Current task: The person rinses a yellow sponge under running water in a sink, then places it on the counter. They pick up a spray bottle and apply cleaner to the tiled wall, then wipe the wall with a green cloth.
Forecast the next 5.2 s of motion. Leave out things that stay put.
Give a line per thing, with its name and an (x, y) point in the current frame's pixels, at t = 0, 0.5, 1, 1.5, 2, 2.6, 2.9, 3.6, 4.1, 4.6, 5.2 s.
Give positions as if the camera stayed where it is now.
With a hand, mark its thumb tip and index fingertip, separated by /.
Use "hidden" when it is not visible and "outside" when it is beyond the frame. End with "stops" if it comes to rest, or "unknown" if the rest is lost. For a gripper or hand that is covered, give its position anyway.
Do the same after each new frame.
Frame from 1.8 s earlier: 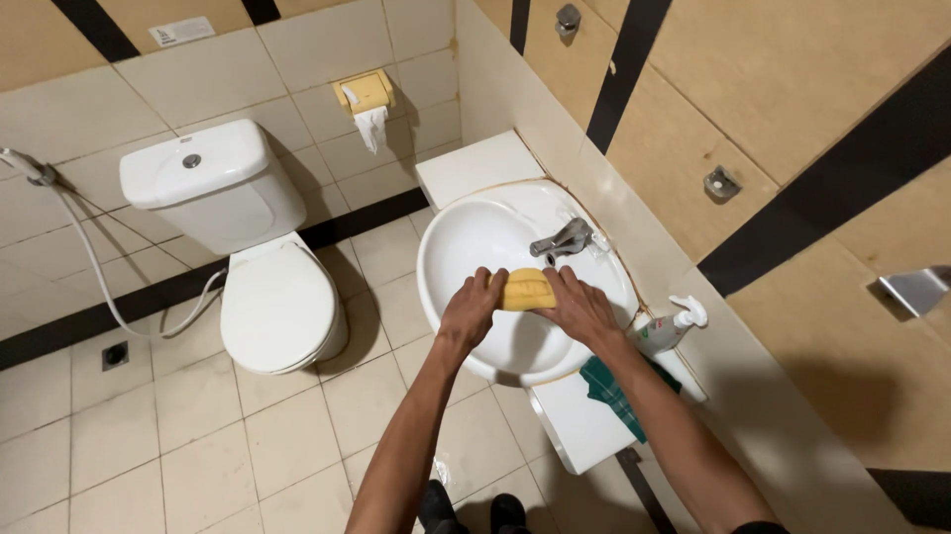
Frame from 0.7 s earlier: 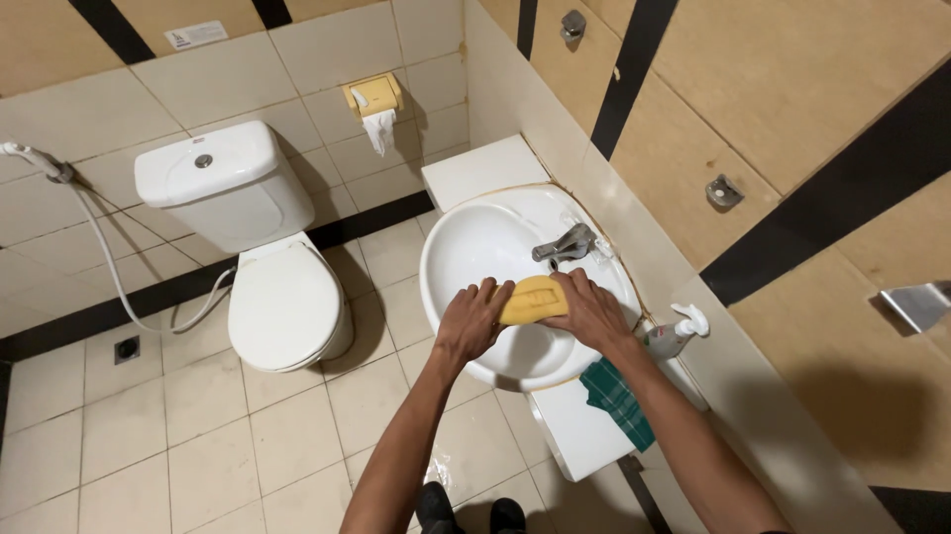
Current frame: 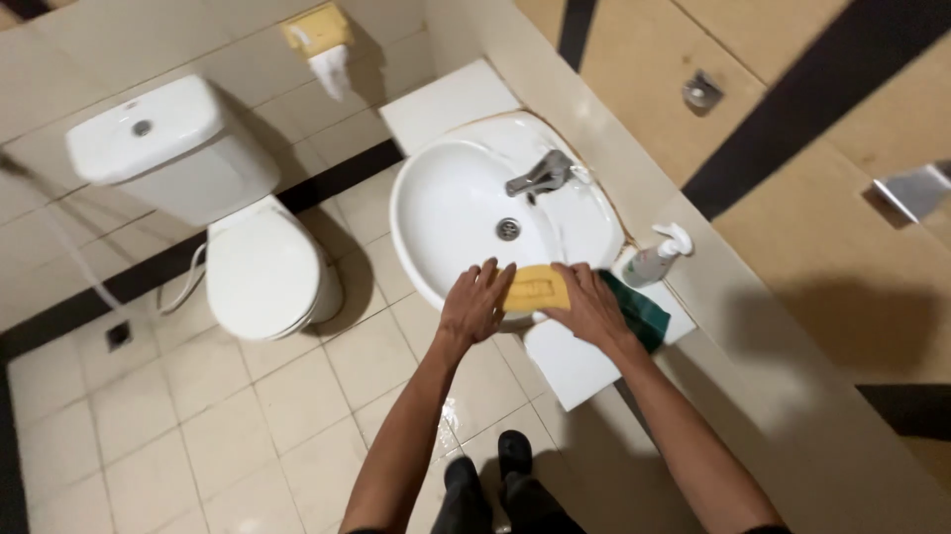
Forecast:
yellow sponge: (535, 288) (574, 332) (565, 324) (561, 325) (559, 325) (562, 325) (568, 327) (611, 375) stops
spray bottle with white trigger: (654, 260) (654, 260) (654, 260) (654, 260) (654, 260) (654, 260) (654, 260) (654, 260) (654, 260) (654, 260) (731, 288)
left hand: (497, 310)/(511, 264) (534, 333)/(561, 297) (564, 341)/(561, 301) (556, 342)/(558, 303) (555, 343)/(556, 303) (562, 343)/(560, 303) (569, 347)/(565, 306) (631, 326)/(643, 298) (636, 334)/(654, 303) (671, 300)/(672, 267) (706, 296)/(714, 278)
right hand: (546, 314)/(557, 265) (579, 356)/(603, 315) (568, 344)/(587, 313) (564, 344)/(581, 314) (558, 350)/(579, 315) (561, 350)/(583, 315) (565, 353)/(588, 318) (649, 345)/(678, 317) (651, 355)/(688, 316) (682, 310)/(710, 290) (709, 293)/(724, 287)

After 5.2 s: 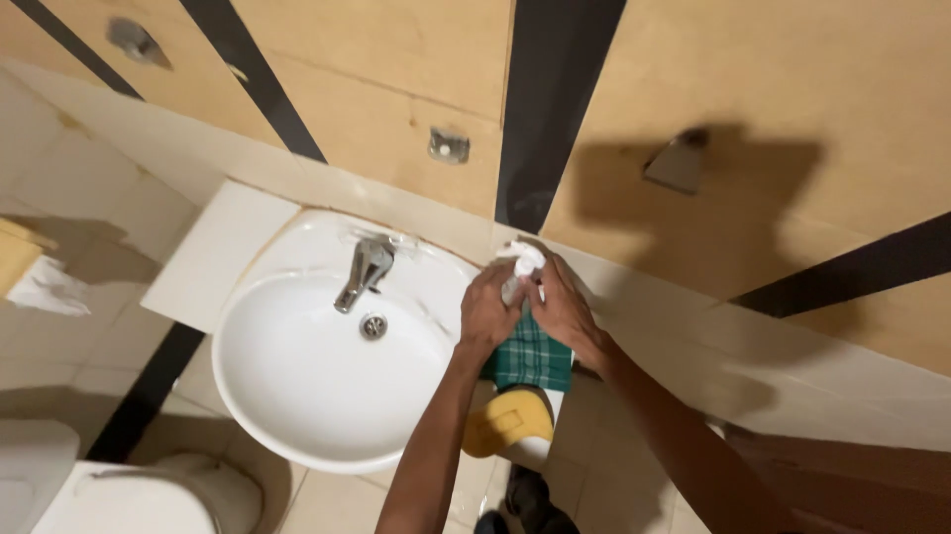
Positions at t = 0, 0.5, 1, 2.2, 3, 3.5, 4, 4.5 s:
spray bottle with white trigger: (520, 279) (718, 325) outside outside outside hidden hidden hidden
left hand: (522, 286)/(517, 264) (704, 328)/(714, 285) outside outside outside outside outside outside
right hand: (525, 279)/(534, 263) (690, 298)/(724, 241) outside outside outside unknown

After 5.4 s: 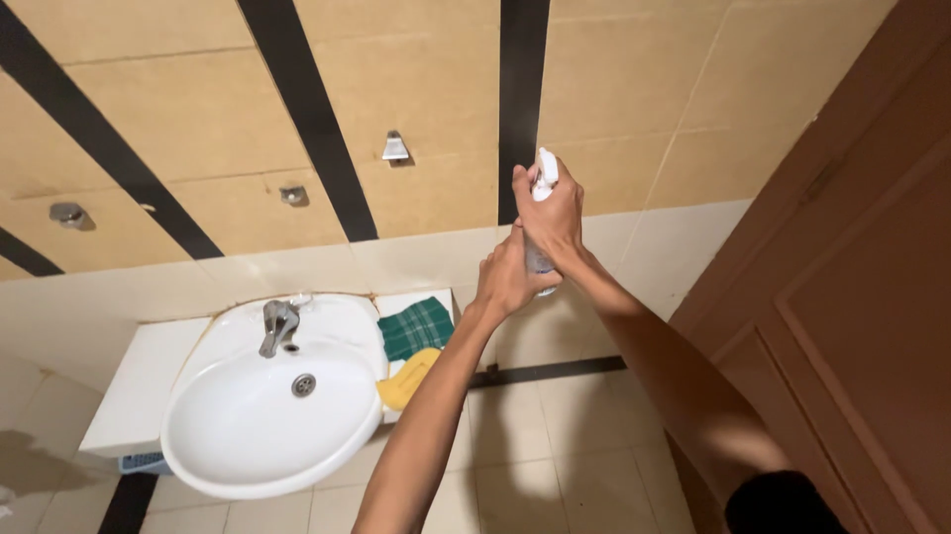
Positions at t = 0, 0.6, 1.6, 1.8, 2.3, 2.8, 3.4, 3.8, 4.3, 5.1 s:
spray bottle with white trigger: (542, 227) (540, 262) (611, 207) (672, 162) (663, 179) (595, 225) (573, 268) (575, 271) (638, 221) (803, 180)
left hand: (557, 280)/(517, 218) (562, 302)/(532, 255) (628, 257)/(598, 197) (687, 222)/(648, 147) (677, 229)/(639, 159) (614, 269)/(573, 214) (590, 303)/(554, 257) (593, 302)/(558, 264) (663, 252)/(625, 210) (832, 213)/(758, 146)
right hand: (517, 168)/(530, 182) (511, 214)/(526, 212) (592, 145)/(601, 145) (660, 87)/(669, 92) (644, 100)/(653, 135) (571, 168)/(584, 179) (551, 222)/(559, 228) (549, 223)/(562, 244) (619, 160)/(624, 163) (801, 74)/(799, 114)

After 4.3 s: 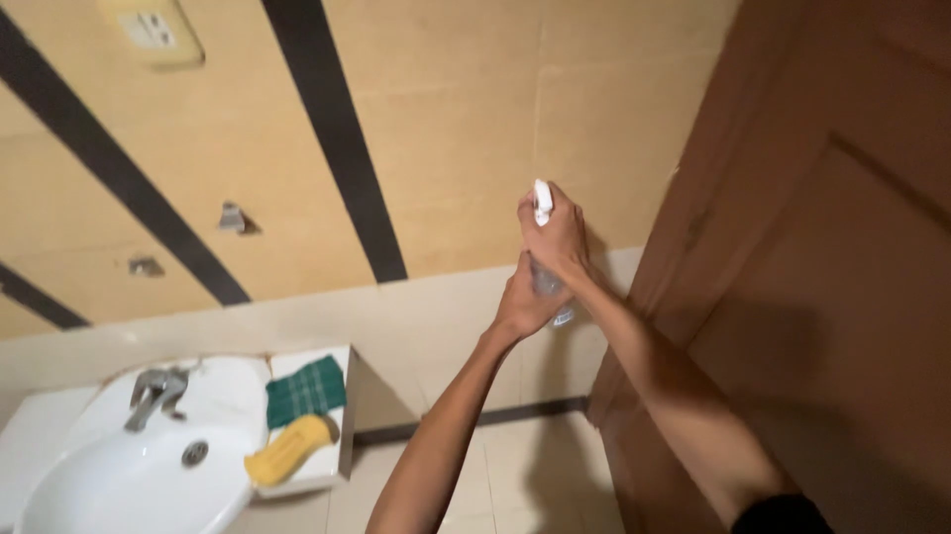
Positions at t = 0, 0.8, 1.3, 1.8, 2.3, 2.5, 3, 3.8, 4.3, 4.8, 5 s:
spray bottle with white trigger: (550, 260) (679, 223) (647, 239) (612, 256) (605, 304) (599, 310) (572, 328) (493, 364) (546, 364) (586, 375) (572, 386)
left hand: (576, 290)/(544, 248) (709, 255)/(646, 189) (665, 272)/(631, 235) (631, 280)/(602, 254) (620, 325)/(597, 303) (612, 330)/(587, 305) (588, 350)/(564, 329) (510, 382)/(482, 361) (561, 387)/(539, 364) (602, 398)/(580, 370) (588, 410)/(564, 385)
right hand: (524, 199)/(531, 203) (656, 123)/(663, 160) (622, 183)/(636, 166) (589, 196)/(603, 208) (587, 250)/(596, 262) (579, 258)/(589, 275) (552, 281)/(559, 287) (469, 320)/(483, 337) (525, 318)/(537, 326) (568, 329)/(574, 347) (550, 342)/(559, 348)

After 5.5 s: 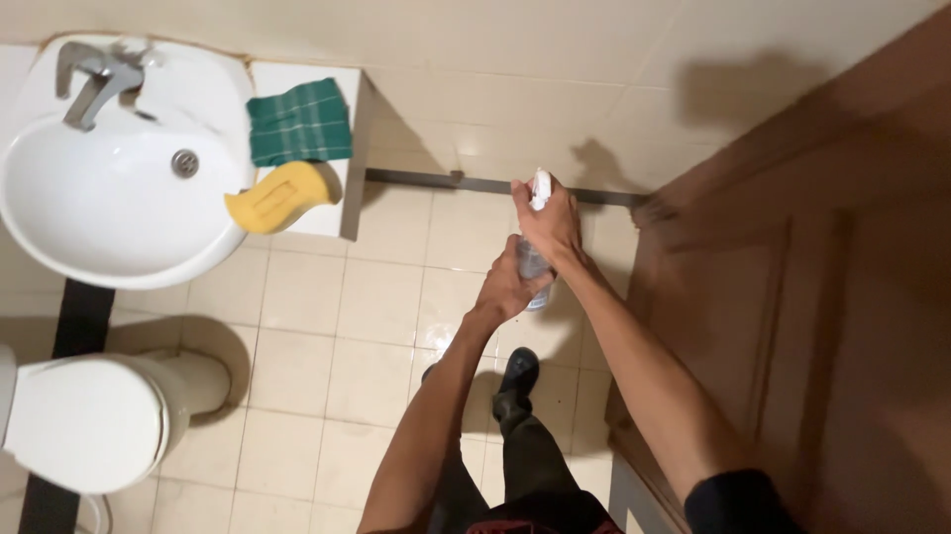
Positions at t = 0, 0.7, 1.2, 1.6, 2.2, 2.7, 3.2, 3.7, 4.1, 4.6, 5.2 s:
spray bottle with white trigger: (535, 248) (550, 265) (644, 271) (586, 269) (492, 252) (519, 251) (613, 258) (651, 268) (569, 262) (395, 232) (226, 87)
left hand: (553, 278)/(526, 246) (565, 296)/(542, 267) (652, 304)/(621, 256) (602, 299)/(574, 265) (508, 283)/(484, 253) (535, 281)/(511, 248) (621, 298)/(599, 256) (658, 308)/(632, 258) (591, 298)/(566, 243) (436, 265)/(390, 225) (272, 116)/(226, 77)
right hand: (514, 183)/(527, 197) (533, 202)/(544, 215) (640, 206)/(641, 237) (567, 213)/(579, 221) (469, 202)/(481, 211) (499, 199)/(514, 219) (609, 199)/(613, 210) (647, 200)/(651, 214) (544, 228)/(582, 172) (386, 247)/(417, 187) (186, 75)/(206, 47)

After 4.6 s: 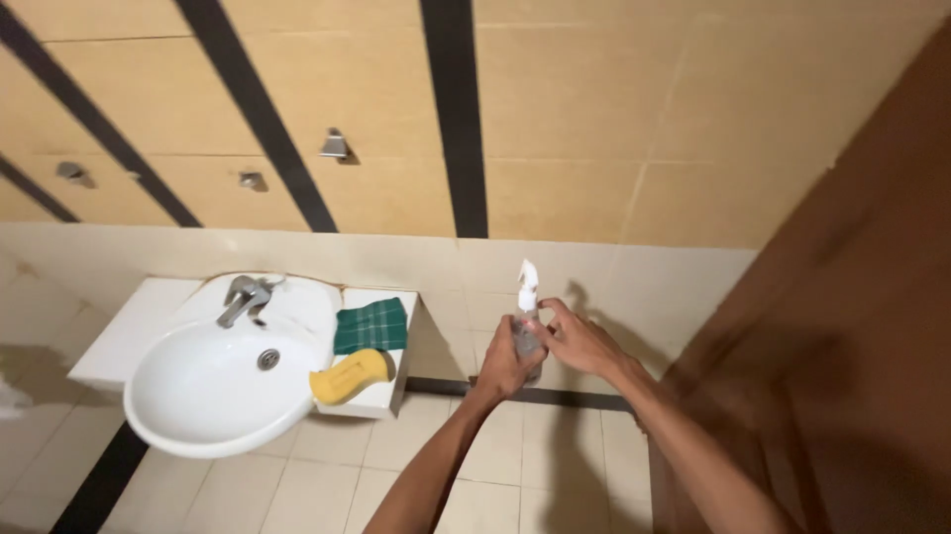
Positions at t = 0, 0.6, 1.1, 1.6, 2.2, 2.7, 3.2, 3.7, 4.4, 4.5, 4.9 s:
spray bottle with white trigger: (528, 326) (461, 252) (399, 258) (377, 271) (376, 281) stops
left hand: (545, 349)/(522, 326) (472, 268)/(453, 249) (409, 265)/(393, 247) (385, 290)/(374, 264) (382, 291)/(376, 274) (382, 292)/(373, 275) (385, 290)/(370, 274) (384, 291)/(373, 276) (375, 285)/(369, 273) (377, 286)/(369, 274) (383, 284)/(371, 272)
right hand: (528, 326)/(542, 307) (459, 245)/(463, 236) (399, 257)/(402, 244) (363, 264)/(368, 248) (368, 279)/(371, 262) (369, 282)/(370, 261) (369, 285)/(378, 279) (372, 290)/(376, 282) (371, 291)/(374, 283) (371, 291)/(375, 283) (371, 286)/(374, 270)

